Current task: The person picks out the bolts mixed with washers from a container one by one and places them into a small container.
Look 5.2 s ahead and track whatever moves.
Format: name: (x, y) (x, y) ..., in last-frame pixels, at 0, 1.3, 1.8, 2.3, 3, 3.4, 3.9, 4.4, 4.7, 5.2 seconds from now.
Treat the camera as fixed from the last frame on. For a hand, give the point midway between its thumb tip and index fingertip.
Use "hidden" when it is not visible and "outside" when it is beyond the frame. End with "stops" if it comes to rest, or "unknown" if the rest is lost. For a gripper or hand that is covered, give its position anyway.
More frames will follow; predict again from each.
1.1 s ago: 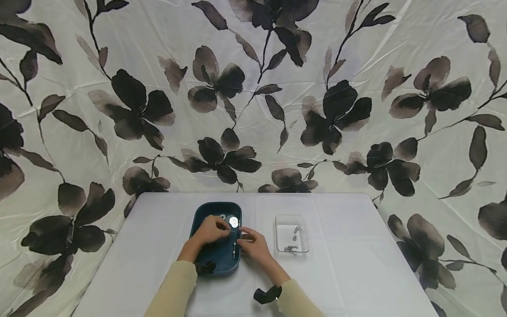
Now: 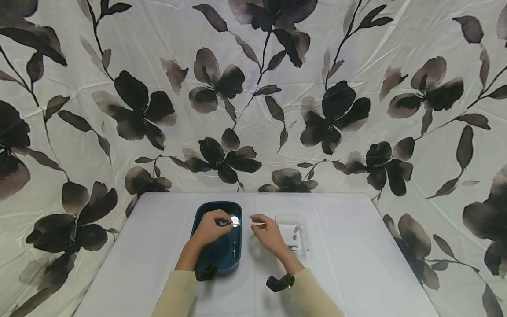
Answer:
small silver bolt: (234, 225) (238, 230) (242, 230) (248, 229) (265, 230) (271, 230) (279, 232) (284, 232) (289, 233) (294, 233)
left hand: (225, 224) (229, 228) (233, 229) (240, 227) (256, 228) (261, 228) (270, 229) (274, 229) (278, 231) (284, 230)
right hand: (244, 220) (295, 216) (297, 221) stops

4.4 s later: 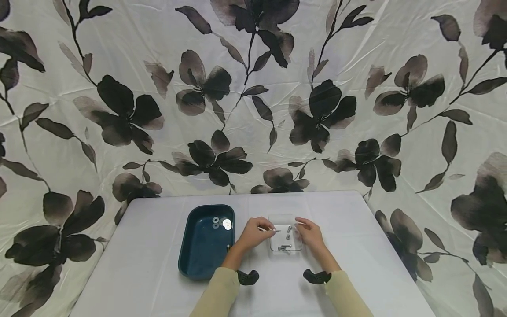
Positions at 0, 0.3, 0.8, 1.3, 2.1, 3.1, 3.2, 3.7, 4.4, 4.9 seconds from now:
small silver bolt: (277, 231) (281, 232) (287, 231) (290, 230) (289, 232) (286, 239) stops
left hand: (267, 229) (271, 230) (276, 229) (280, 228) (281, 229) (267, 230) (264, 230) (246, 229) (222, 227) (218, 229)
right hand: (288, 221) (288, 221) (288, 221) (288, 221) (288, 220) (289, 221) (287, 220) (269, 212) (235, 224) (225, 236)

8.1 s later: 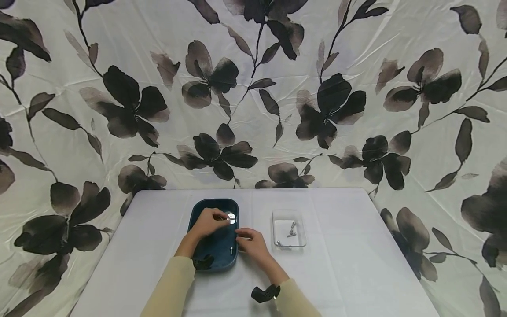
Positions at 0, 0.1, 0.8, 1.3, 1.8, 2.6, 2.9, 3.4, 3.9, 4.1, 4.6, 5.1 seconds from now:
small silver bolt: (231, 219) (232, 219) (232, 223) (232, 225) (236, 224) (255, 222) (261, 223) (275, 225) (283, 223) (287, 222) (291, 225) (293, 229)
left hand: (223, 219) (223, 218) (223, 222) (222, 224) (228, 223) (246, 221) (252, 223) (266, 224) (274, 222) (277, 222) (282, 224) (283, 224)
right hand: (229, 233) (230, 233) (264, 213) (294, 208) (296, 216) (293, 220) stops

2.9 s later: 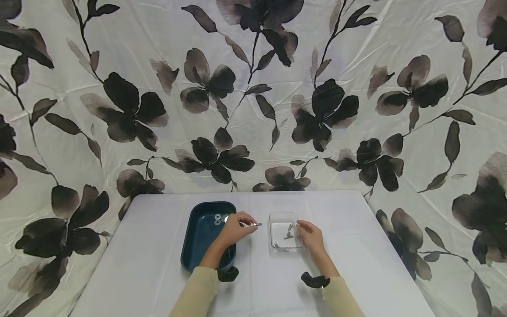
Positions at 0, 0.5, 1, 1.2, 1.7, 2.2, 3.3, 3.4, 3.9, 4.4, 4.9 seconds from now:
small silver bolt: (258, 225) (272, 226) (281, 224) (284, 224) (288, 227) (290, 231) (290, 242) stops
left hand: (250, 225) (263, 225) (272, 224) (274, 223) (279, 226) (280, 226) (265, 220) (263, 218) (243, 216) (225, 221) (225, 236)
right hand: (289, 222) (290, 222) (290, 222) (290, 222) (290, 222) (290, 222) (288, 216) (285, 212) (258, 212) (233, 226) (230, 234)

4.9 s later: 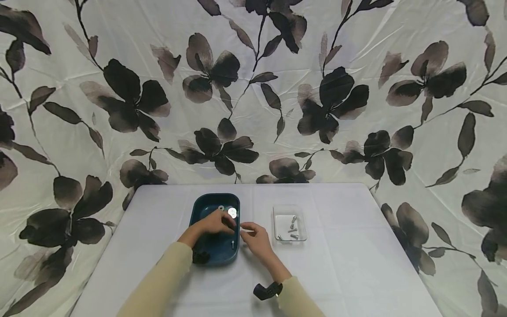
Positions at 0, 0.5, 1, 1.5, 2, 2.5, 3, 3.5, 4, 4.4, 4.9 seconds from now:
small silver bolt: (233, 245) (233, 245) (233, 245) (233, 243) (232, 241) (232, 234) (231, 232) (227, 224) (231, 220) (234, 223) (237, 224)
left hand: (228, 228) (227, 238) (226, 241) (227, 243) (226, 241) (226, 233) (224, 231) (221, 223) (224, 218) (226, 223) (229, 223)
right hand: (233, 226) (237, 228) (234, 229) (236, 229) (235, 228) (231, 228) (231, 229) (230, 228) (243, 220) (270, 208) (291, 207)

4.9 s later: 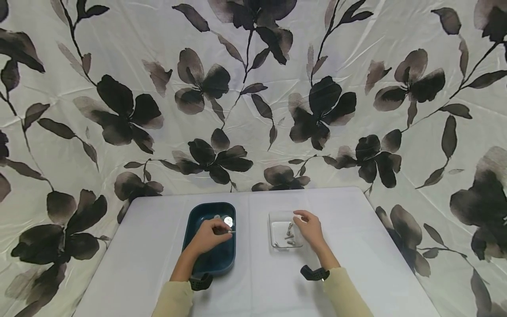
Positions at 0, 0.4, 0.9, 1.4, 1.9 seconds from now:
small silver bolt: (232, 232) (246, 229) (270, 227) (281, 222) (290, 224)
left hand: (225, 231) (239, 229) (262, 226) (272, 222) (281, 224)

